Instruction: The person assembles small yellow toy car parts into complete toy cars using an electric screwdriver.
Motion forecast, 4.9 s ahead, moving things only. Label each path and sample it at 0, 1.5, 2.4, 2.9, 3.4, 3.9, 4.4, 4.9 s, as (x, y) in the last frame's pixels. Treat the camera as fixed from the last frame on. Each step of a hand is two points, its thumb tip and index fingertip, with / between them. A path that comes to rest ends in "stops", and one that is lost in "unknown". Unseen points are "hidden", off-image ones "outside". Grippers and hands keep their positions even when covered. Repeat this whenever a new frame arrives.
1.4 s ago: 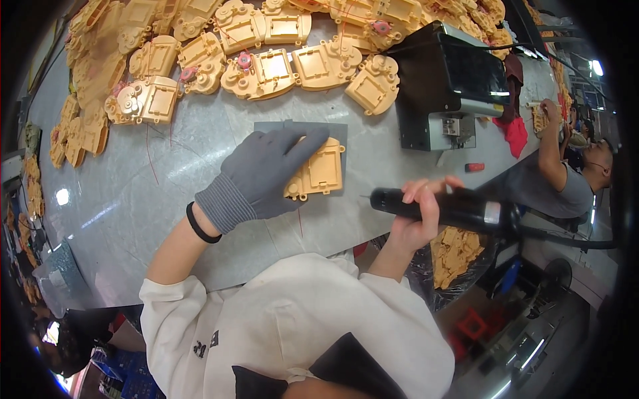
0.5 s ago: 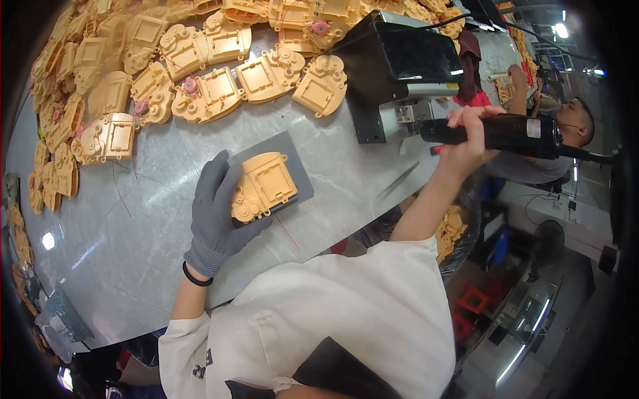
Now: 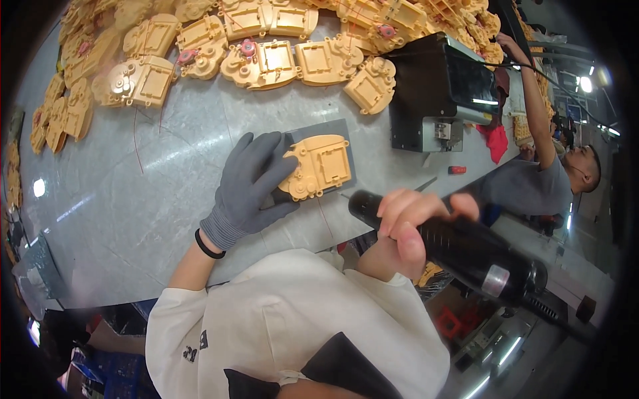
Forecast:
black electric screwdriver: (449, 247) (510, 171) (391, 238) (392, 246) (523, 184) (458, 233) (414, 169) (388, 140)
right hand: (404, 232)/(469, 195) (501, 148)/(520, 147) (331, 229)/(378, 201) (315, 228)/(361, 208) (517, 155)/(533, 156) (430, 220)/(475, 197) (351, 149)/(398, 101) (305, 132)/(361, 101)

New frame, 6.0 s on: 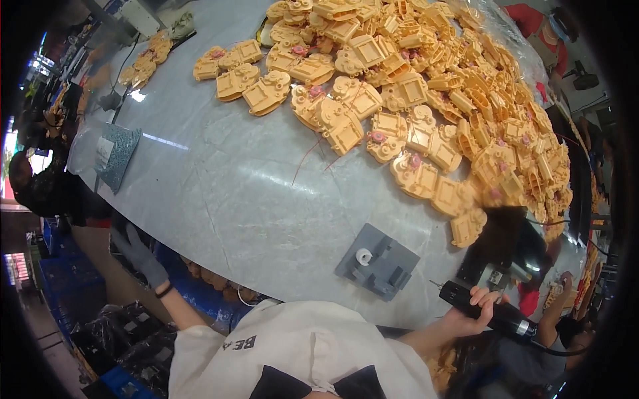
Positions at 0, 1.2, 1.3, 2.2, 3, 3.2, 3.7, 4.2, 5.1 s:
black electric screwdriver: (487, 310) (471, 322) (469, 326) (520, 342) (477, 334) (469, 328) (466, 324) (465, 324) (464, 319)
yellow toy car housing: (267, 93) (331, 217) (337, 229) (406, 266) (407, 264) (406, 264) (406, 263) hidden hidden
left hand: (130, 224)/(121, 221) (309, 243)/(340, 207) (314, 250)/(346, 212) (389, 281)/(421, 249) (381, 279)/(402, 244) (380, 279)/(401, 245) (382, 283)/(404, 249) unknown
right hand: (490, 303)/(505, 291) (469, 312)/(485, 304) (468, 314)/(484, 306) (529, 323)/(538, 329) (463, 322)/(505, 310) (454, 315)/(495, 304) (453, 314)/(490, 305) (452, 317)/(488, 303) (448, 308)/(484, 302)

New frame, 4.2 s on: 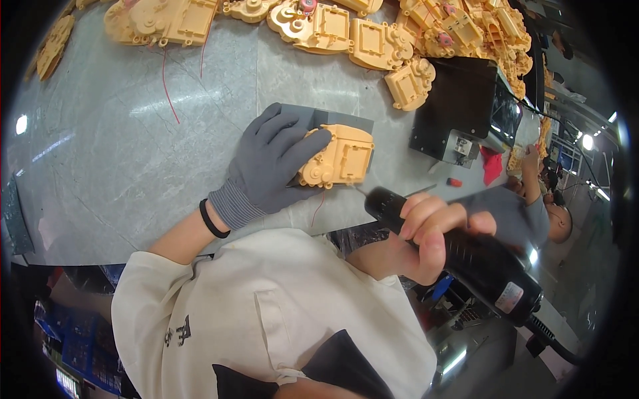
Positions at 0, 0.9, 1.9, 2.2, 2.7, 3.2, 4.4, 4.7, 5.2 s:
black electric screwdriver: (455, 249) (454, 247) (522, 204) (501, 220) (429, 262) (438, 241) (478, 158) (464, 161) (492, 186)
right hand: (432, 239)/(485, 215) (425, 231)/(479, 214) (519, 178)/(532, 184) (493, 202)/(514, 200) (369, 235)/(443, 217) (384, 216)/(435, 200) (418, 119)/(463, 96) (406, 121)/(466, 110) (497, 187)/(520, 166)

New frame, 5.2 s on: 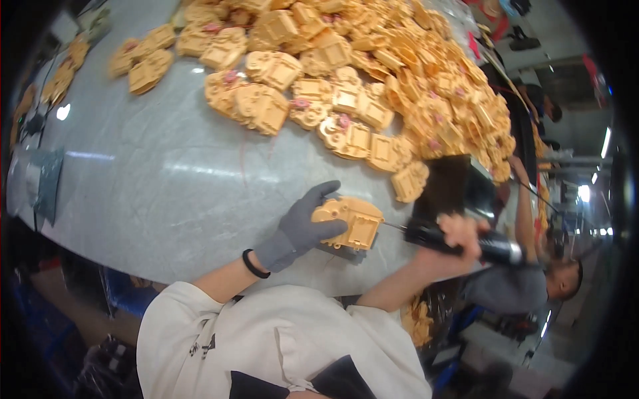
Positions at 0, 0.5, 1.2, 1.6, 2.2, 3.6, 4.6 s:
black electric screwdriver: (464, 242) (459, 279) (460, 308) (463, 306) (500, 251) (433, 282) (466, 284)
yellow toy car housing: (261, 108) (261, 108) (248, 97) (356, 229) (346, 229) (359, 233) (356, 234)
left hand: (335, 227)/(327, 186) (102, 273)/(92, 268) (251, 120)/(270, 76) (353, 250)/(382, 220) (332, 249)/(346, 210) (338, 253)/(354, 214) (332, 252)/(353, 213)
right hand: (467, 242)/(485, 224) (463, 268)/(478, 255) (468, 300)/(481, 292) (470, 298)/(483, 291) (491, 232)/(505, 232) (423, 287)/(453, 270) (461, 283)/(485, 271)

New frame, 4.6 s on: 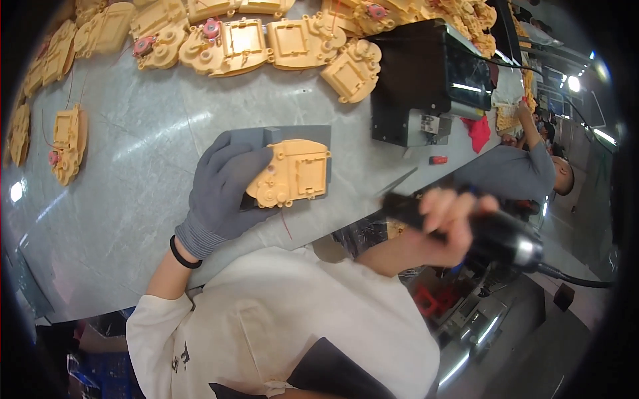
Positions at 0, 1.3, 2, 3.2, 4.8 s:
black electric screwdriver: (464, 227) (347, 283) (457, 251) (434, 171) (443, 196)
left hand: (269, 206)/(268, 153) (279, 201)/(281, 147) (274, 202)/(274, 150) (279, 201)/(273, 146) (63, 220)/(24, 226)
right hand: (457, 228)/(492, 205) (312, 276)/(373, 264) (452, 241)/(488, 222) (343, 136)/(408, 91) (446, 182)/(463, 163)

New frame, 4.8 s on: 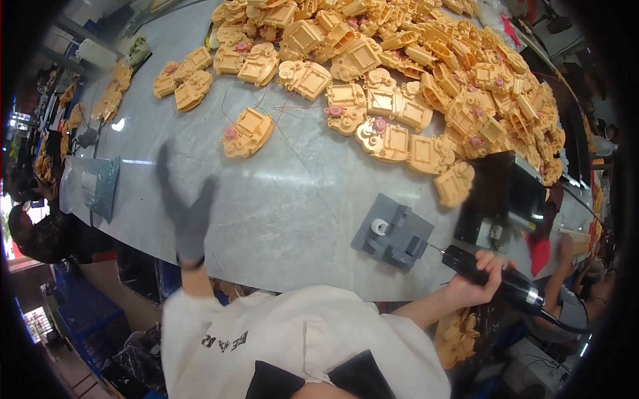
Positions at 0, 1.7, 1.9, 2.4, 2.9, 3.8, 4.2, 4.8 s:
black electric screwdriver: (493, 279) (546, 259) (540, 261) (476, 300) (467, 286) (456, 292) stops
yellow toy car housing: (249, 133) (395, 240) stops
left hand: (207, 174)/(170, 147) (368, 258)/(387, 221) (375, 252)/(389, 214) (377, 256)/(392, 217) stops
right hand: (497, 268)/(512, 256) (541, 236)/(555, 235) (530, 240)/(543, 240) (449, 292)/(486, 272) (431, 271)/(468, 262) (424, 278)/(468, 267) (430, 281)/(476, 269) (440, 289)/(484, 268)

